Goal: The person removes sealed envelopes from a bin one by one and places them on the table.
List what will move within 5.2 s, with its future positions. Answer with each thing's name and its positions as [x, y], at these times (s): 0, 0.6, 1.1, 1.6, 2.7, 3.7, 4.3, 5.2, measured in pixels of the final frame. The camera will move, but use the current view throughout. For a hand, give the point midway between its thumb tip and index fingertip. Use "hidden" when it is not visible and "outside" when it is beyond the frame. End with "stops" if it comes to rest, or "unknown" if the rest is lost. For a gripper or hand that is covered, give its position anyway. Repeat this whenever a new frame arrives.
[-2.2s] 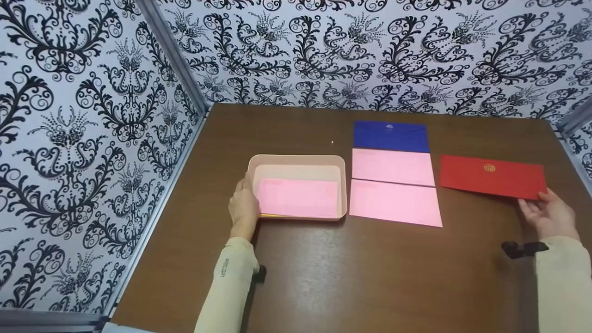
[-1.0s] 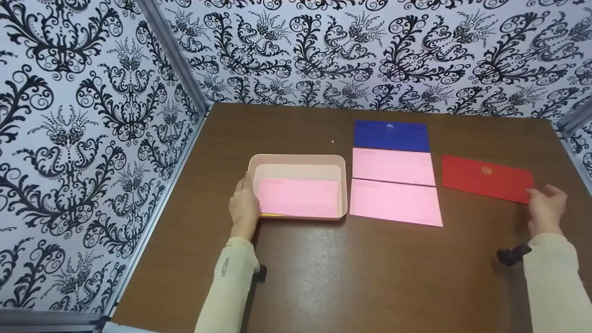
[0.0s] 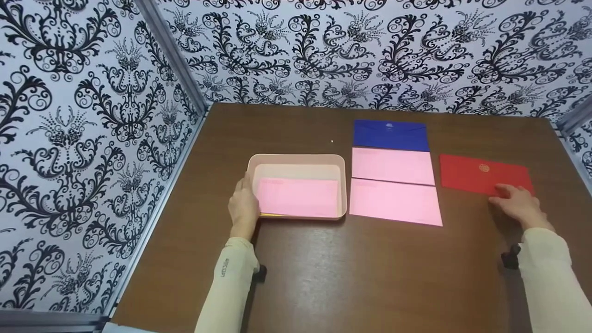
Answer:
right hand: [498, 193] [498, 192] [500, 186] [498, 181] [475, 173] [455, 179] [447, 181] [435, 185]

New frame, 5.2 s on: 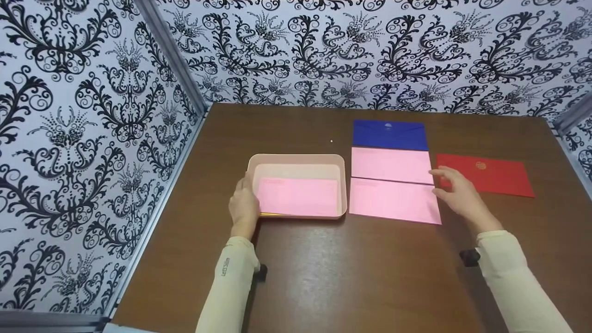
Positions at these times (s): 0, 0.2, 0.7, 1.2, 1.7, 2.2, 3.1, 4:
right hand: [434, 184] [432, 185] [427, 189] [419, 190] [414, 191] [407, 193] [386, 190] [378, 191]

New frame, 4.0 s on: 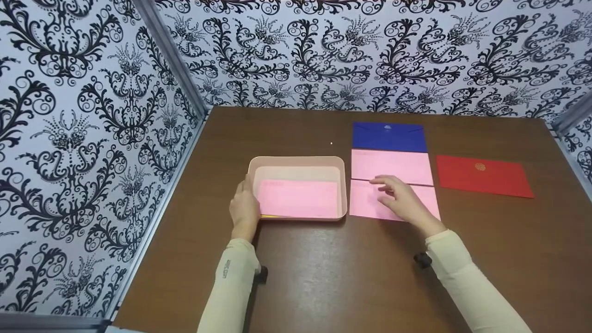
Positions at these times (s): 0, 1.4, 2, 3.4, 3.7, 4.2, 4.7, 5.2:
right hand: [377, 193] [352, 191] [329, 190] [326, 200] [324, 198] [322, 189] [327, 182] [329, 186]

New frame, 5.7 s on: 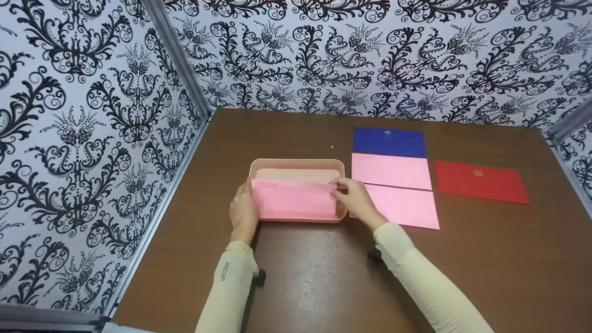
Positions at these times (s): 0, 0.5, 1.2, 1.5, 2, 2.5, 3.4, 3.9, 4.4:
pink envelope: [294, 200] [305, 181] [345, 170] [360, 172] [381, 171] [404, 176] [439, 187] [462, 198] [475, 206]
right hand: [332, 192] [347, 177] [391, 171] [404, 173] [426, 176] [450, 182] [486, 196] [510, 209] [523, 217]

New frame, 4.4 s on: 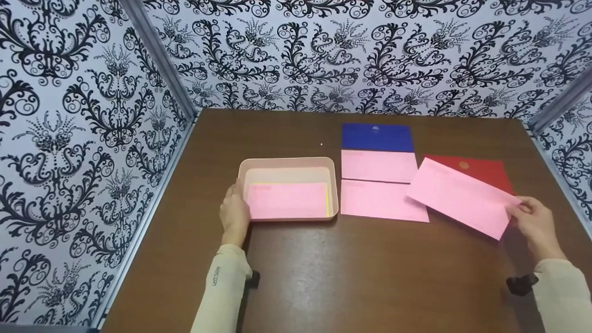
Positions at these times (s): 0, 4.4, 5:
pink envelope: [462, 198] [477, 213] [477, 213]

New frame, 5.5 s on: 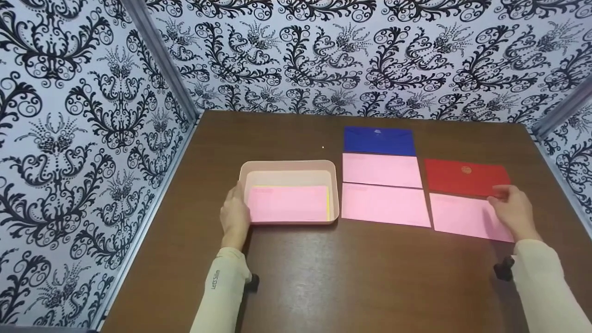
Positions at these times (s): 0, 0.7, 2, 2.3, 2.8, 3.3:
right hand: [494, 195] [475, 191] [449, 188] [443, 186] [435, 184] [430, 184]

